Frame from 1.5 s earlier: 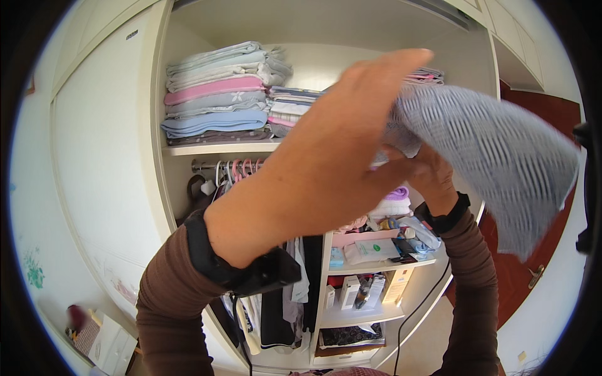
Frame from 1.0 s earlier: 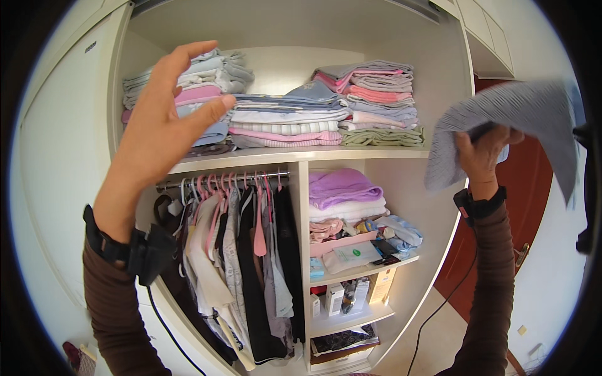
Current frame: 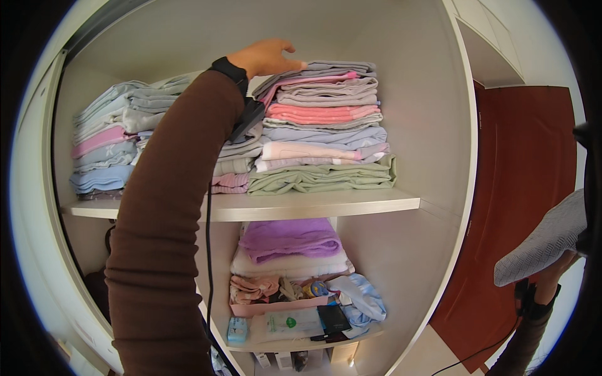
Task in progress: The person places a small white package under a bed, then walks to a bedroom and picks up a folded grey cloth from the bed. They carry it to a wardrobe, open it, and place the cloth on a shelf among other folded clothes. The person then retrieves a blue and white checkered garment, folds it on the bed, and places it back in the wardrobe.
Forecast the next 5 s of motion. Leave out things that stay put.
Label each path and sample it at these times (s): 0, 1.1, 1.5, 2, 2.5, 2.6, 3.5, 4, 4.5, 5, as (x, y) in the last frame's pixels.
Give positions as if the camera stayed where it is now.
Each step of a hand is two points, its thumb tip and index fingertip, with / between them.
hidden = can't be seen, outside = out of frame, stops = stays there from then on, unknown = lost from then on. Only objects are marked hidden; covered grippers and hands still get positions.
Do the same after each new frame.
blue-grey textured folded cloth: (555, 233) (548, 256) (548, 270) (548, 278) (537, 268) (534, 266) (463, 7) outside (545, 70) (572, 162)
plain grey folded cloth: (325, 69) (326, 65) (330, 70) (321, 67) (299, 68) (266, 77) (199, 120) (194, 136) (156, 133) (156, 133)
left hand: (302, 70)/(288, 51) (308, 69)/(300, 72) (293, 82)/(300, 73) (268, 70)/(281, 65) (246, 67)/(254, 64) (221, 64)/(228, 61) (154, 105)/(156, 104) (154, 146)/(165, 125) (277, 106)/(277, 82) (277, 95)/(297, 85)
right hand: (555, 241)/(567, 230) (537, 265)/(554, 251) (529, 293)/(549, 279) (530, 293)/(551, 277) (523, 286)/(548, 267) (522, 284)/(548, 264) (385, 82)/outside (303, 16)/outside unknown

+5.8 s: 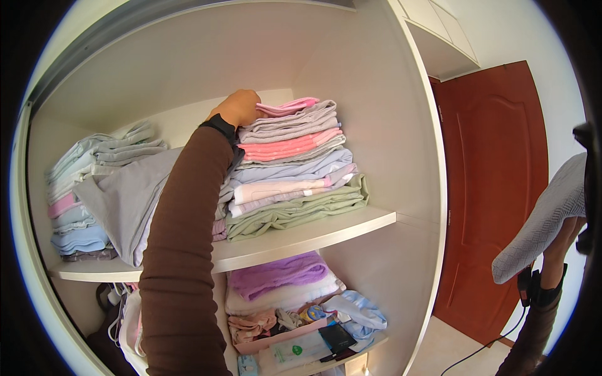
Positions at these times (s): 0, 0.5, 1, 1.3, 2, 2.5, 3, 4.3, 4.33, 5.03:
blue-grey textured folded cloth: (553, 209) (549, 215) (524, 210) (517, 205) (266, 17) (232, 46) (274, 106) (269, 108) stops
pink folded cloth: (282, 108) (300, 87) (284, 109) (284, 108) (262, 118) stops
left hand: (258, 112)/(254, 108) (286, 87)/(281, 86) (251, 121)/(243, 112) (247, 120)/(248, 120) (248, 142)/(254, 121) (255, 144)/(257, 126) (248, 148)/(253, 125) (203, 156)/(217, 121) (191, 161)/(204, 124) (105, 174)/(105, 180)
right hand: (555, 199)/(583, 172) (542, 230)/(568, 200) (520, 230)/(546, 196) (519, 215)/(548, 176) (318, 26)/outside (222, 67)/(235, 21) (255, 100)/(271, 92) (329, 122)/(322, 92) (330, 121)/(323, 90) (170, 155)/(198, 152)

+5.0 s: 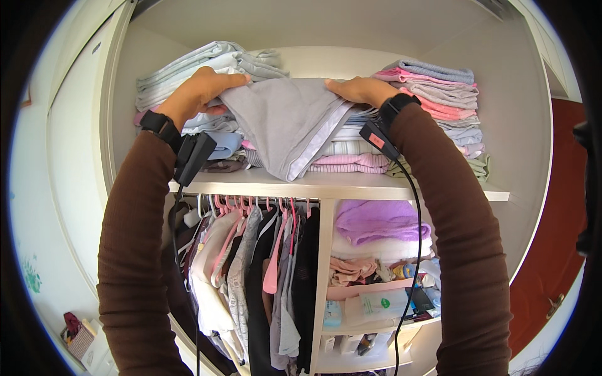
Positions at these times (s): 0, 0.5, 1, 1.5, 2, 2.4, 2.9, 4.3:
plain grey folded cloth: (287, 115) (281, 113) (272, 94) (313, 61) (302, 61) (310, 47) (328, 34) (325, 98)
left hand: (250, 80)/(238, 90) (241, 58)/(247, 56) (254, 20)/(257, 20) (277, 57)/(234, 20) (302, 25)/(284, 21) (325, 17)/(306, 15) (329, 34)/(324, 30) (251, 106)/(269, 96)
right hand: (323, 83)/(342, 90) (326, 96)/(347, 98) (327, 119)/(318, 93) (365, 59)/(370, 69) (346, 78)/(370, 87) (307, 99)/(324, 103) (315, 71)/(327, 60) (373, 95)/(372, 97)

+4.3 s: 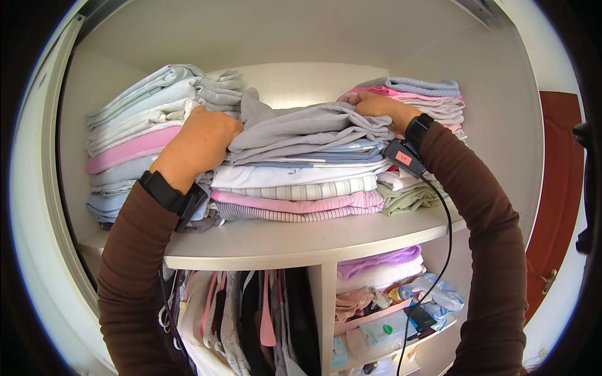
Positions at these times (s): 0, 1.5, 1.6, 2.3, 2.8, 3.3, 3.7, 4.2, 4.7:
plain grey folded cloth: (306, 130) (295, 132) (297, 131) (300, 126) (302, 117) (306, 128) (312, 127) (310, 129) (298, 127)
left hand: (215, 143)/(235, 130) (249, 142)/(246, 141) (251, 139)/(246, 139) (255, 130)/(245, 127) (242, 130)/(252, 121) (232, 152)/(248, 147) (232, 156)/(254, 143) (232, 148)/(241, 145) (224, 140)/(231, 131)
right hand: (350, 116)/(348, 117) (332, 119)/(321, 110) (333, 118)/(321, 111) (335, 116)/(334, 115) (341, 118)/(336, 116) (344, 127)/(331, 115) (289, 52)/(281, 52) (289, 115)/(310, 109) (337, 158)/(337, 135)

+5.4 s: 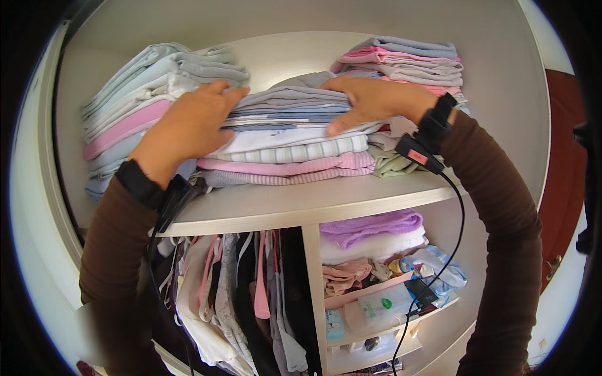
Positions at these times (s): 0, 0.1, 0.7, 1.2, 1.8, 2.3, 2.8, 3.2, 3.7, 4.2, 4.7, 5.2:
white sliding wardrobe door: (39, 235) (39, 235) (39, 235) (39, 235) (39, 235) (39, 235) (39, 235) (83, 301) (101, 307) (189, 346) (266, 335) (243, 324)
left hand: (224, 125)/(240, 90) (231, 145)/(241, 98) (223, 153)/(237, 104) (218, 167)/(221, 106) (216, 164)/(215, 110) (122, 256)/(115, 182) (155, 355)/(122, 340) (169, 352)/(154, 351) (188, 359)/(172, 358) (271, 374)/(251, 374) (352, 364)/(329, 370) (352, 365)/(327, 364)
right hand: (330, 131)/(322, 90) (349, 145)/(326, 93) (348, 133)/(336, 97) (443, 124)/(434, 100) (429, 133)/(407, 101) (419, 104)/(409, 75) (468, 293)/(467, 229) (451, 375)/(469, 321) (486, 364)/(498, 330) (511, 351)/(520, 326) (476, 354)/(479, 338) (440, 273)/(444, 262)

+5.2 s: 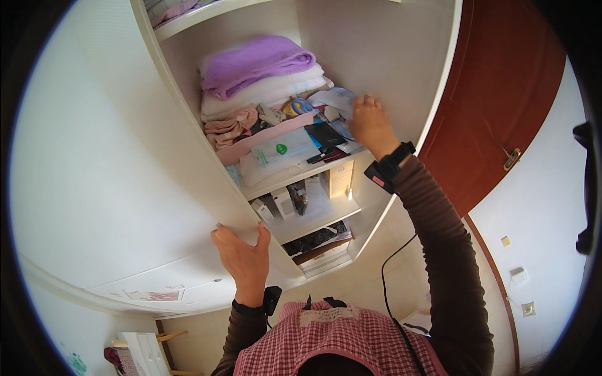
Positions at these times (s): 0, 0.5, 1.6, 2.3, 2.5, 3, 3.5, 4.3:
white sliding wardrobe door: (127, 197) (105, 216) (128, 261) stops
blue and white checkered garment: (339, 108) (342, 98) (435, 161) (445, 233) (454, 240) (445, 217) (476, 238) (498, 263)
left hand: (260, 228)/(231, 229) (223, 242)/(199, 244) (367, 190)/(361, 148) (383, 195)/(414, 195) (421, 231)/(419, 210) (412, 173)/(418, 170) (420, 297)/(434, 280) (410, 229)/(425, 238)
right hand: (353, 118)/(357, 106) (359, 73)/(360, 71) (474, 101)/(463, 92) (480, 187)/(469, 189) (478, 192)/(465, 197) (500, 205)/(500, 200) (505, 194)/(499, 175) (550, 251)/(531, 232)

